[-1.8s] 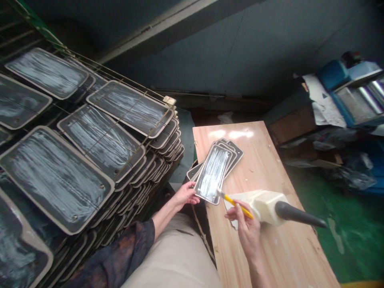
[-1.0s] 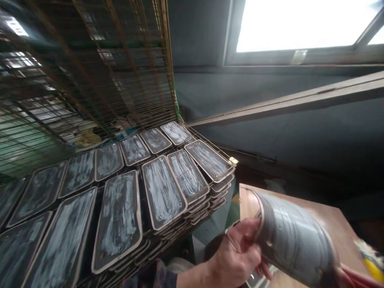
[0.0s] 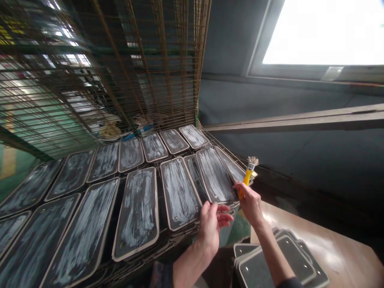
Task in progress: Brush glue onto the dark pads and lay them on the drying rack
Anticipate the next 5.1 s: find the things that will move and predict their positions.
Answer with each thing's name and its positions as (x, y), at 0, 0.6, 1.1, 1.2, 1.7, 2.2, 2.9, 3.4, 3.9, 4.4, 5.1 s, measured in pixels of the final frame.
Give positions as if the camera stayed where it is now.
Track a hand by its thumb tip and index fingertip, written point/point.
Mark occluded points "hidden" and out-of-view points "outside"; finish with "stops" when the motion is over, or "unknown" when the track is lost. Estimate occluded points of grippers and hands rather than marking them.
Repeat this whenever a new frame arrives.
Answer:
dark pad with beige edge: (216, 174) (219, 179) (208, 176) stops
dark pad with beige edge: (282, 262) (282, 262) (282, 262) (282, 262) (282, 262) (289, 270) (292, 267) (289, 264) (288, 262) (286, 257) (284, 254)
yellow-handled brush: (247, 177) (253, 178) (238, 171) (235, 171) (325, 278) outside outside outside (306, 277) (278, 280) outside
left hand: (217, 202)/(218, 205) (223, 208)/(224, 207) (215, 205)/(214, 204) (215, 205)/(217, 206) (242, 267)/(237, 265) (244, 267)/(238, 270) (242, 267)/(239, 271) (241, 268)/(239, 273) (241, 268)/(238, 270) stops
right hand: (245, 195)/(235, 188) (249, 197)/(239, 189) (237, 188)/(228, 185) (233, 187)/(227, 185) outside/(305, 265) outside/(311, 277) outside/(299, 283) outside (308, 281)/(303, 275) (278, 285)/(272, 277) outside/(256, 282)

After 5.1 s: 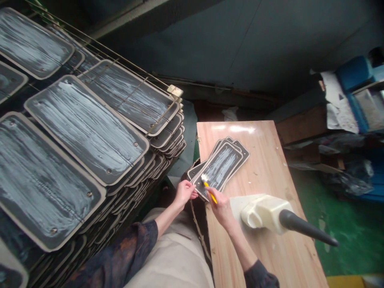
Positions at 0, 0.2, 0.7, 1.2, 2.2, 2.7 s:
yellow-handled brush: (210, 191) (210, 200) (239, 161) (243, 163) (222, 173) (239, 157)
right hand: (209, 195)/(205, 189) (212, 202)/(208, 198) (237, 165)/(235, 161) (240, 166)/(238, 162) (226, 170)/(223, 171) (242, 156)/(239, 155)

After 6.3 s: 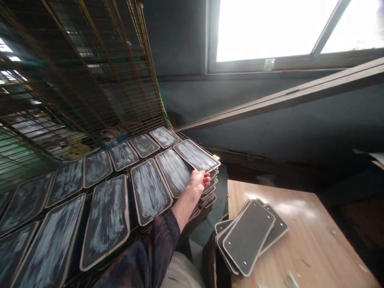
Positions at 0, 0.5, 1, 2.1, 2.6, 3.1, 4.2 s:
stack of dark pads: (251, 236) (251, 236) (251, 236) (251, 236) (248, 235) hidden (248, 254)

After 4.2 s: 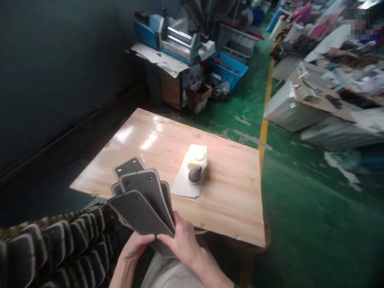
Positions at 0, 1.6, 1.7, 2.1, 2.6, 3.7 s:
stack of dark pads: (143, 208) outside outside outside (273, 237) hidden
single dark pad: hidden hidden (302, 277) (285, 257) hidden hidden
right hand: (163, 237)/(169, 216) outside/(306, 286) (311, 286)/(308, 286) (321, 286)/(306, 283) (269, 241)/(266, 240) (269, 256)/(267, 259)

